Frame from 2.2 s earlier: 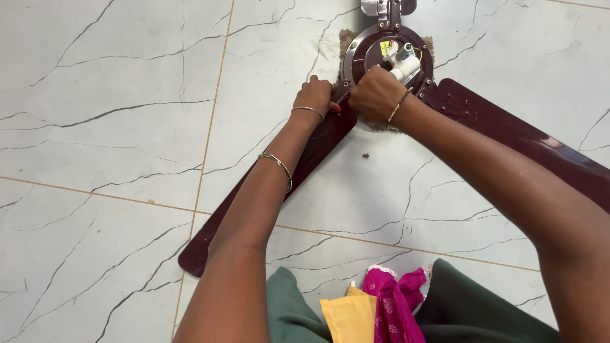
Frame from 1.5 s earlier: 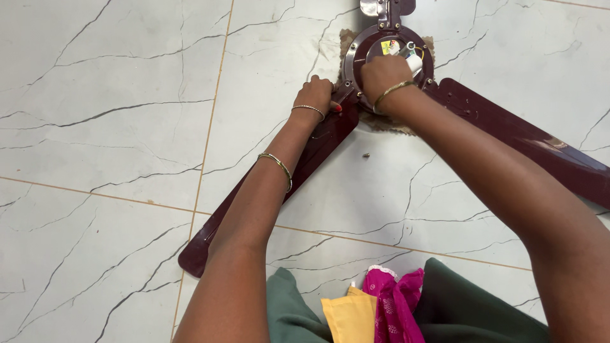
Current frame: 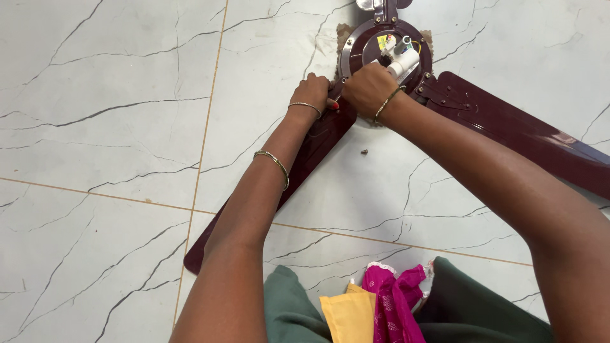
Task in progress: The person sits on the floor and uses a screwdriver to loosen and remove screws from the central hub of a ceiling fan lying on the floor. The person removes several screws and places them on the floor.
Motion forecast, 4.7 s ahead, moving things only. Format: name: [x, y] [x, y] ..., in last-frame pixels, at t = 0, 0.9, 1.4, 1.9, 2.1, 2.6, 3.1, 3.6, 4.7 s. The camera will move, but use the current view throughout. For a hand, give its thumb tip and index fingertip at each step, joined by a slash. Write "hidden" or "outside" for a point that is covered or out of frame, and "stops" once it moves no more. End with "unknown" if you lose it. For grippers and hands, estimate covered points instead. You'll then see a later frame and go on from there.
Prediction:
screwdriver: hidden [365, 91] [366, 85] [368, 87] [365, 87] [362, 88] [363, 80] [363, 71] [347, 82]
right hand: [363, 93]/[372, 98] [380, 91]/[388, 91] [384, 77]/[385, 75] [383, 85]/[391, 79] [380, 85]/[385, 78] [369, 82]/[384, 84] [361, 91]/[370, 84] [367, 83]/[375, 74] [357, 91]/[358, 87]

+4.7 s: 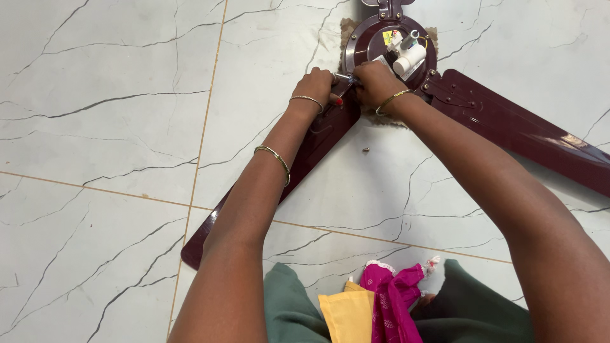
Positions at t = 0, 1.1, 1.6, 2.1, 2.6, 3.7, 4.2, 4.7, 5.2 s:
screwdriver: [348, 78] [352, 75] [353, 75] [345, 77] [355, 72] [343, 77] [345, 74] [364, 118] [358, 138]
maroon fan blade: [273, 174] [273, 169] [257, 166] [241, 157] [241, 159] [242, 160] [243, 159] [248, 161] [253, 166]
left hand: [338, 103]/[330, 88] [324, 102]/[306, 103] [321, 91]/[307, 92] [320, 85]/[311, 86] [321, 85]/[312, 86] [322, 85]/[312, 87] [322, 86]/[311, 88] [322, 86]/[311, 88] [318, 93]/[309, 94]
right hand: [358, 87]/[359, 83] [357, 86]/[366, 79] [357, 86]/[364, 77] [364, 87]/[355, 76] [357, 84]/[367, 73] [364, 82]/[356, 74] [363, 81]/[359, 78] [373, 129]/[370, 124] [367, 147]/[363, 141]

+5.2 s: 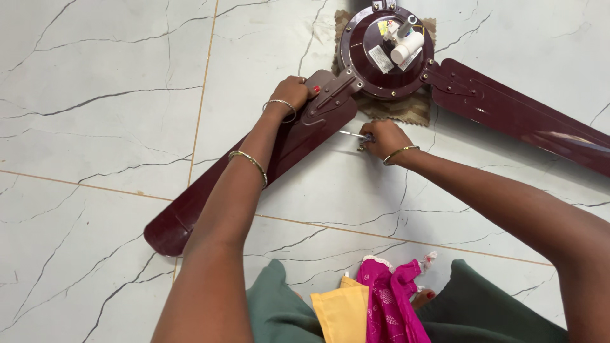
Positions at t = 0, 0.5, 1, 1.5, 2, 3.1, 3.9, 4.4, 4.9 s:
screwdriver: [357, 135] [357, 133] [356, 133] [347, 106] [341, 95] [392, 100] [414, 94] [416, 91] [390, 98]
maroon fan blade: [251, 165] [233, 194] [240, 191] [236, 183] stops
maroon ceiling fan: [386, 52] [386, 52] [386, 52] [386, 52] [374, 46] [387, 58] [396, 60] [399, 57] [394, 64]
brown patterned cloth: [384, 72] [384, 72] [384, 72] [384, 72] [384, 72] [374, 67] [365, 83] stops
left hand: [317, 91]/[307, 91] [294, 116]/[282, 117] [295, 118]/[282, 113] [314, 88]/[302, 81] [342, 58]/[325, 41] [371, 108]/[358, 98] [327, 127]/[325, 55] [310, 127]/[315, 60] [308, 135]/[310, 70]
right hand: [366, 145]/[363, 138] [364, 140]/[362, 137] [362, 139]/[361, 137] [358, 113]/[357, 106] [351, 102]/[346, 66] [406, 108]/[389, 90] [432, 93]/[418, 87] [430, 89]/[421, 84] [400, 103]/[395, 94]

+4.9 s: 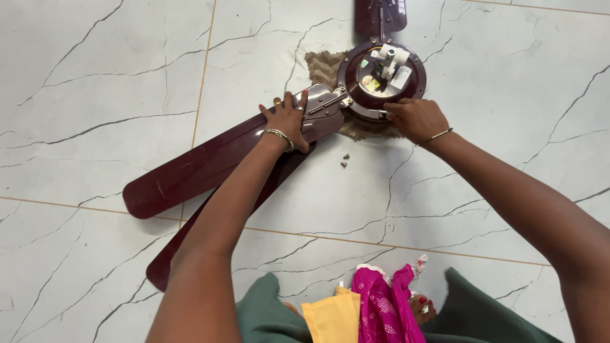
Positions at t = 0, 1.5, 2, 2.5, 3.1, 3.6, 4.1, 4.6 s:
screwdriver: [381, 112] [355, 112] [354, 113] hidden hidden [349, 111] hidden hidden
maroon ceiling fan: [381, 81] [377, 95] stops
small metal screw: [347, 102] [347, 102] [332, 116] hidden hidden [332, 117] hidden hidden
right hand: [391, 117]/[386, 108] [366, 114]/[364, 112] [363, 116]/[371, 112] [350, 105]/[348, 105] [346, 111]/[364, 111] [351, 111]/[360, 121] [351, 110]/[354, 112] [347, 125]/[363, 125]

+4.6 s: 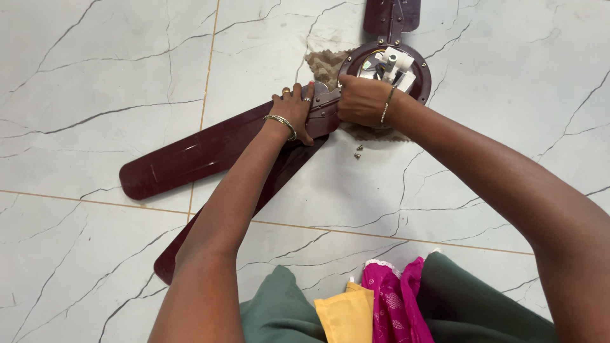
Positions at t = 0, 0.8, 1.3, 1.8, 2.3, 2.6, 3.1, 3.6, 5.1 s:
right hand: [353, 114]/[369, 114] [359, 93]/[367, 91] [339, 111]/[352, 110] [353, 88]/[358, 83] [361, 83]/[363, 85] [365, 89]/[370, 91] [346, 90]/[351, 86] [339, 95]/[351, 89] [347, 105]/[343, 99]

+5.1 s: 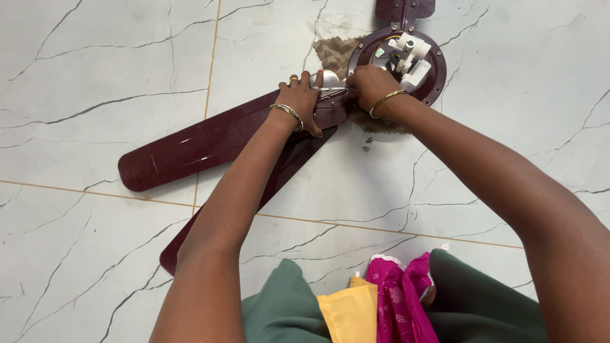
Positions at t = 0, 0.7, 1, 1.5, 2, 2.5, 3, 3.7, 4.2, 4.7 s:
screwdriver: [334, 89] [339, 88] [339, 91] [337, 88] [339, 83] [343, 91] [348, 86] [366, 135] [381, 79] [377, 70]
left hand: [317, 141]/[319, 71] [316, 140]/[318, 72] [317, 141]/[316, 73] [316, 141]/[315, 71] [315, 137]/[310, 66] [320, 141]/[317, 72] [324, 139]/[320, 71] [323, 137]/[319, 68] [328, 136]/[323, 68] [329, 135]/[325, 66]
right hand: [354, 97]/[351, 90] [354, 95]/[359, 88] [359, 95]/[353, 90] [355, 92]/[359, 87] [349, 86]/[350, 77] [362, 100]/[351, 88] [372, 91]/[363, 80] [372, 144]/[371, 133] [396, 87]/[398, 87] [392, 73]/[389, 74]

